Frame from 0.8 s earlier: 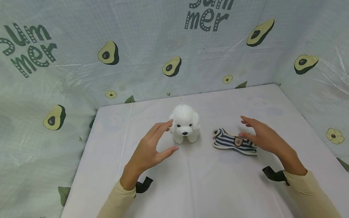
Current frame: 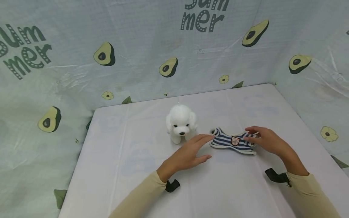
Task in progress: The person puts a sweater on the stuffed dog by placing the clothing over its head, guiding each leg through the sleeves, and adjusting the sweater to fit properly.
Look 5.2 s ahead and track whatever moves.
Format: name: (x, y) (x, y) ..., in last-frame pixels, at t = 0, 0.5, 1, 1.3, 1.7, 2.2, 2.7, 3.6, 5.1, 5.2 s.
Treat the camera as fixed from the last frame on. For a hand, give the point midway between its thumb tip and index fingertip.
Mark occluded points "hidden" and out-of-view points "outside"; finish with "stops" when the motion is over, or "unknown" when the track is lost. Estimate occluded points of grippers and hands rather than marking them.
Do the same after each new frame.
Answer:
blue and white striped sweater: (232, 142) (233, 142) (232, 143) (234, 144) (235, 140) (238, 132) (229, 121) (193, 103) (178, 111) (178, 111)
left hand: (210, 146) (212, 135) (213, 137) (211, 142) (217, 134) (217, 126) (206, 113) (170, 98) (162, 116) (161, 117)
right hand: (241, 134) (243, 136) (243, 138) (243, 137) (245, 132) (250, 124) (243, 112) (208, 95) (191, 116) (190, 116)

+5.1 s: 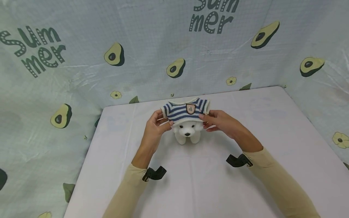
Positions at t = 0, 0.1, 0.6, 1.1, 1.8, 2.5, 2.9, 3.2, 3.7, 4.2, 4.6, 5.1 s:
blue and white striped sweater: (185, 111) (185, 112) (186, 114) (187, 118) (187, 115) (187, 126) (187, 128) (188, 126) (188, 129) stops
left hand: (168, 116) (168, 116) (170, 121) (170, 123) (171, 121) (172, 125) (168, 123) (169, 117) (170, 123) (170, 124) (172, 126) (169, 124)
right hand: (197, 116) (197, 117) (199, 115) (200, 119) (199, 117) (197, 123) (199, 122) (199, 116) (197, 118) (198, 122) (196, 126) (203, 118)

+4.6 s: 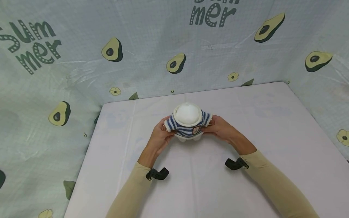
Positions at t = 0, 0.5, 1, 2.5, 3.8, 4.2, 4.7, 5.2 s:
left hand: (172, 124) (169, 121) (173, 108) (183, 111) (172, 117) (172, 121) (173, 126) (173, 128)
right hand: (197, 123) (204, 115) (199, 110) (197, 116) (192, 116) (187, 116) (187, 114) (190, 114)

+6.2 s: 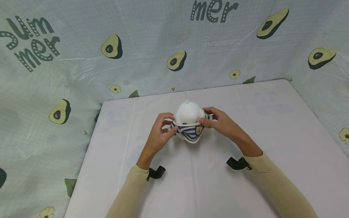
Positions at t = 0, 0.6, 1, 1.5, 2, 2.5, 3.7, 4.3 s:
right hand: (197, 116) (195, 115) (194, 117) (196, 123) (194, 120) (195, 121) (193, 122) (201, 122)

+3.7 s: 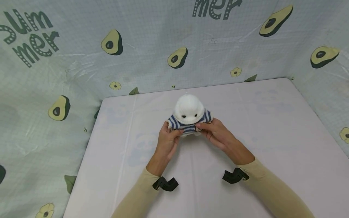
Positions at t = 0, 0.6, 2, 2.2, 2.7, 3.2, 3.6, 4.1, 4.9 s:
blue and white striped sweater: (189, 128) (189, 133) (184, 133) (185, 133) (184, 133) (185, 133) (185, 133) (185, 133) (175, 127)
left hand: (178, 125) (175, 125) (168, 115) (169, 113) (169, 110) (169, 113) (165, 114) (172, 119) (178, 122)
right hand: (194, 120) (202, 120) (199, 117) (197, 114) (196, 110) (197, 114) (200, 114) (196, 117) (192, 121)

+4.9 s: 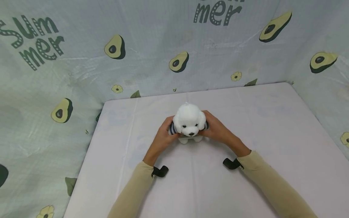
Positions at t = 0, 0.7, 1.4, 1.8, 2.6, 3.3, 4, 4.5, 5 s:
blue and white striped sweater: (176, 130) (188, 129) (189, 120) (187, 113) (187, 114) (193, 115) (195, 119) stops
left hand: (179, 125) (177, 121) (176, 118) (173, 113) (179, 117) (189, 119) (191, 121) (190, 119) (188, 119)
right hand: (193, 124) (192, 120) (194, 117) (200, 110) (197, 113) (195, 111) (199, 112) stops

